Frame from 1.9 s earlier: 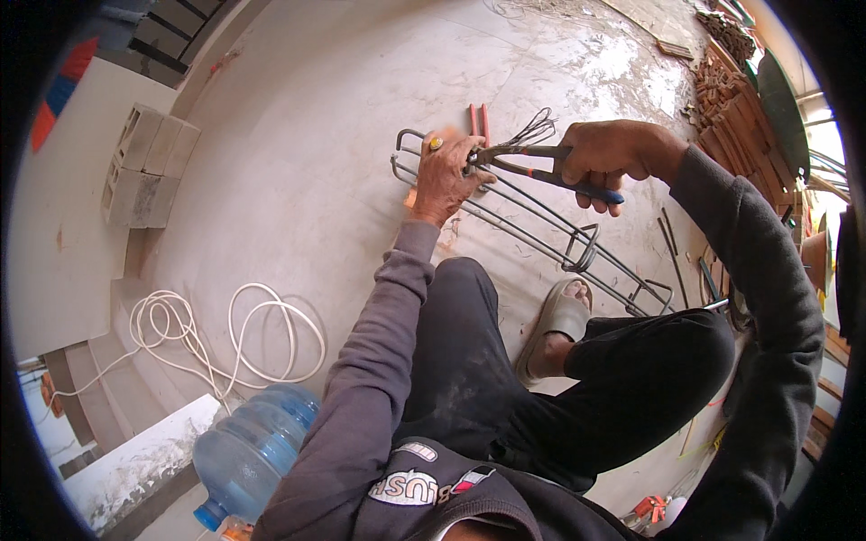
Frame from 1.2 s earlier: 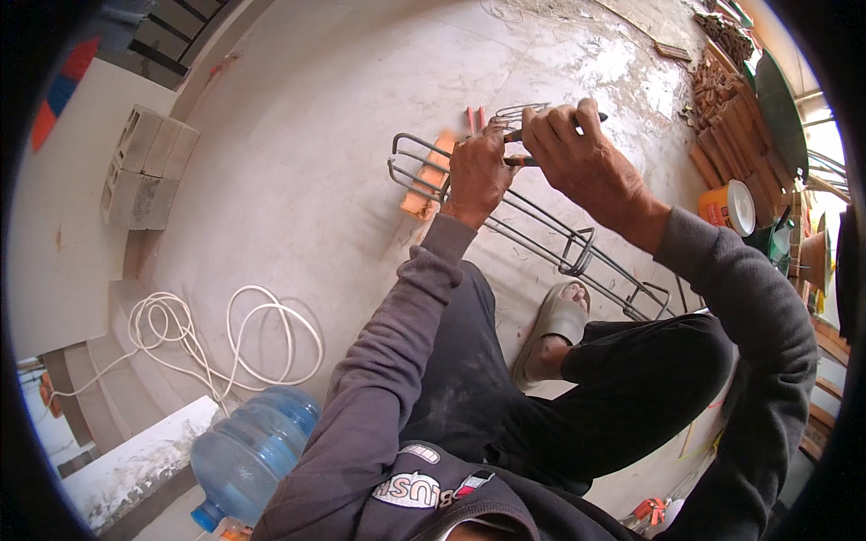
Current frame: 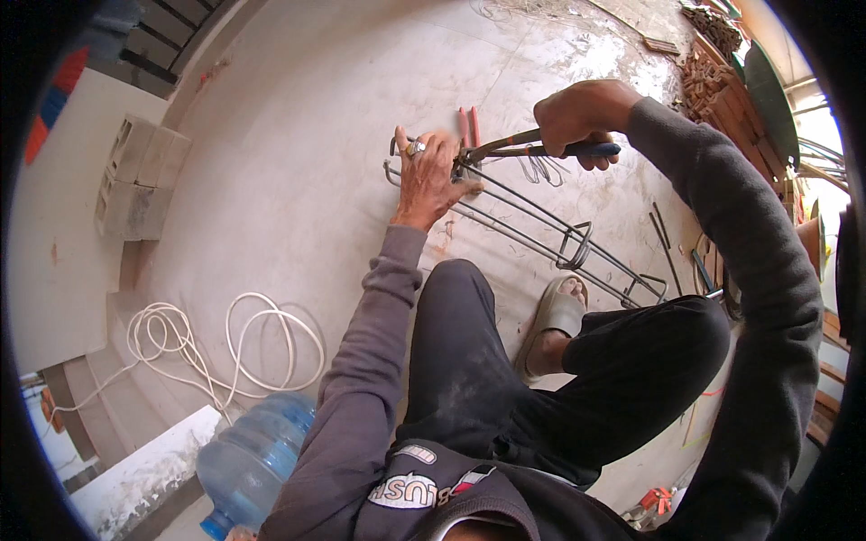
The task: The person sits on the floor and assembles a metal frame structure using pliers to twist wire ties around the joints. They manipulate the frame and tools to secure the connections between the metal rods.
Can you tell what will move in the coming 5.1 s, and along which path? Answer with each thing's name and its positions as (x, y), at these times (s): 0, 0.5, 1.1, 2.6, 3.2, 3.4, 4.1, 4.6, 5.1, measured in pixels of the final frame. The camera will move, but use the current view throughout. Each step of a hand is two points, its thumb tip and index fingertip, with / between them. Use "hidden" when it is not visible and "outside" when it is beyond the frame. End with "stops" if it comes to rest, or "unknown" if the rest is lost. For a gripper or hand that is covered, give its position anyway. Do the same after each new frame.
long dark-handled tying pliers: (521, 146) (533, 137) (514, 134) (519, 146) (537, 160) (525, 156) (541, 187) (545, 184) (532, 185)
left hand: (491, 186)/(458, 135) (548, 156)/(520, 119) (502, 171)/(478, 125) (505, 177)/(466, 133) (529, 174)/(509, 122) (517, 166)/(504, 123) (512, 170)/(530, 135) (512, 176)/(528, 144) (428, 224)/(418, 213)
right hand: (569, 147)/(582, 146) (552, 134)/(540, 112) (558, 114)/(530, 94) (557, 144)/(555, 128) (572, 165)/(573, 164) (571, 168)/(548, 135) (572, 195)/(557, 209) (585, 210)/(565, 199) (594, 223)/(557, 202)

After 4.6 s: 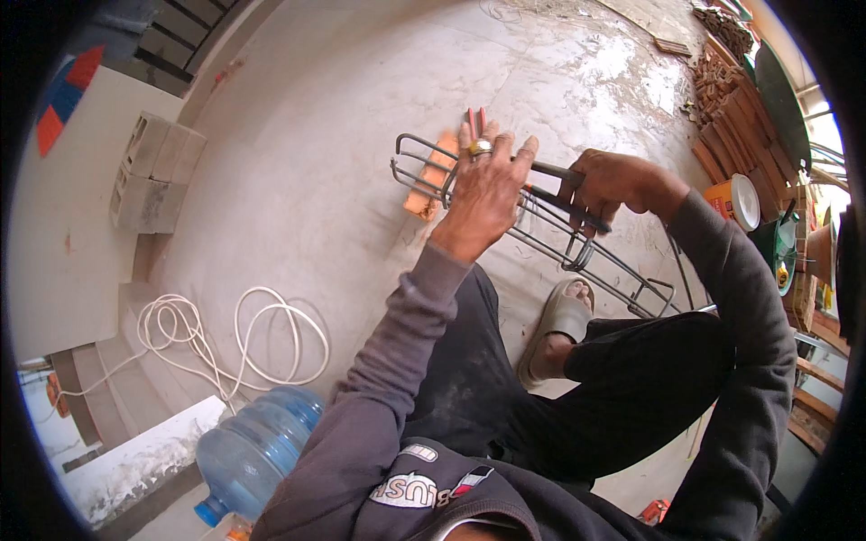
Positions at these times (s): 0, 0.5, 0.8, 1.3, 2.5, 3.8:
long dark-handled tying pliers: (544, 184) (532, 185) (528, 186) (528, 186) (523, 188) (606, 273)
left hand: (510, 176)/(526, 143) (429, 224)/(419, 213) (457, 182)/(452, 161) (466, 168)/(463, 151) (468, 172)/(467, 140) (404, 134)/(423, 142)
right hand: (585, 209)/(565, 199) (595, 223)/(557, 202) (583, 224)/(548, 199) (581, 218)/(553, 200) (571, 222)/(553, 225) (628, 304)/(635, 275)

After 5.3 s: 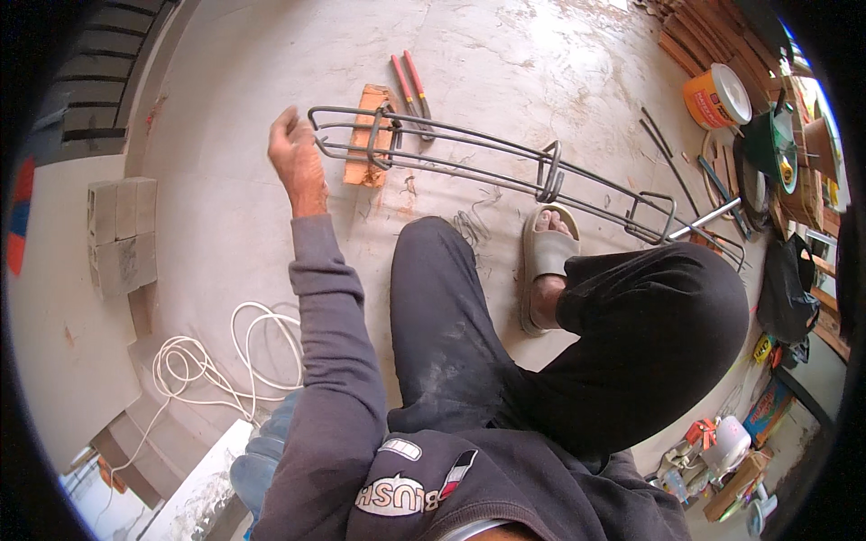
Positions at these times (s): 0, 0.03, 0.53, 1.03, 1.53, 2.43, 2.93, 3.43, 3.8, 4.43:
left hand: (307, 119)/(302, 108) (314, 119)/(310, 106) (334, 124)/(334, 117) (331, 112)/(327, 112) (368, 118)/(369, 127) (373, 112)/(375, 122) (378, 113)/(379, 125) (357, 131)/(365, 134) (349, 250)/(324, 249) (366, 252)/(332, 247)
right hand: (574, 263)/(577, 240) (583, 263)/(586, 239) (640, 187)/(628, 160) (587, 173)/(581, 176) (589, 175)/(582, 176) (581, 170)/(571, 172) (581, 169)/(570, 171) (583, 167)/(572, 162) (661, 154)/(629, 125) (642, 254)/(615, 222)

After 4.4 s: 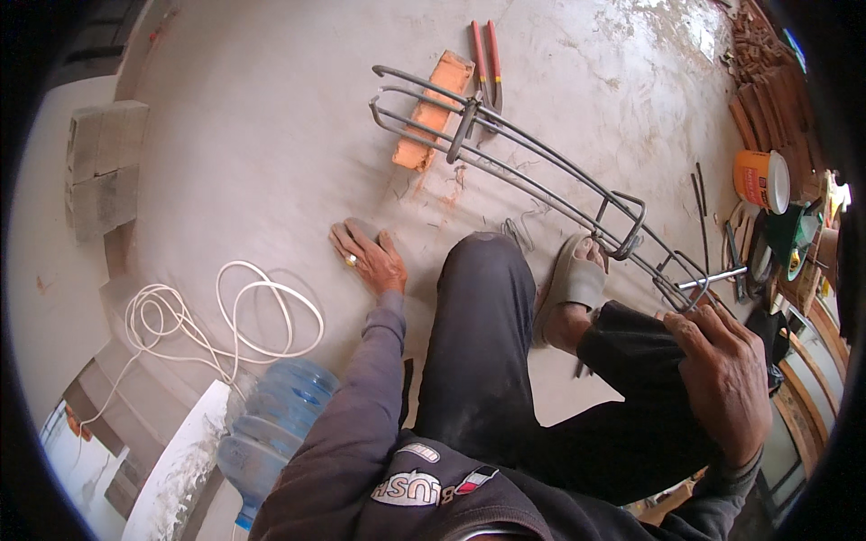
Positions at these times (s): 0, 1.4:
left hand: (384, 232)/(347, 221) (454, 313)/(432, 302)
right hand: (689, 355)/(680, 322) (632, 369)/(637, 369)

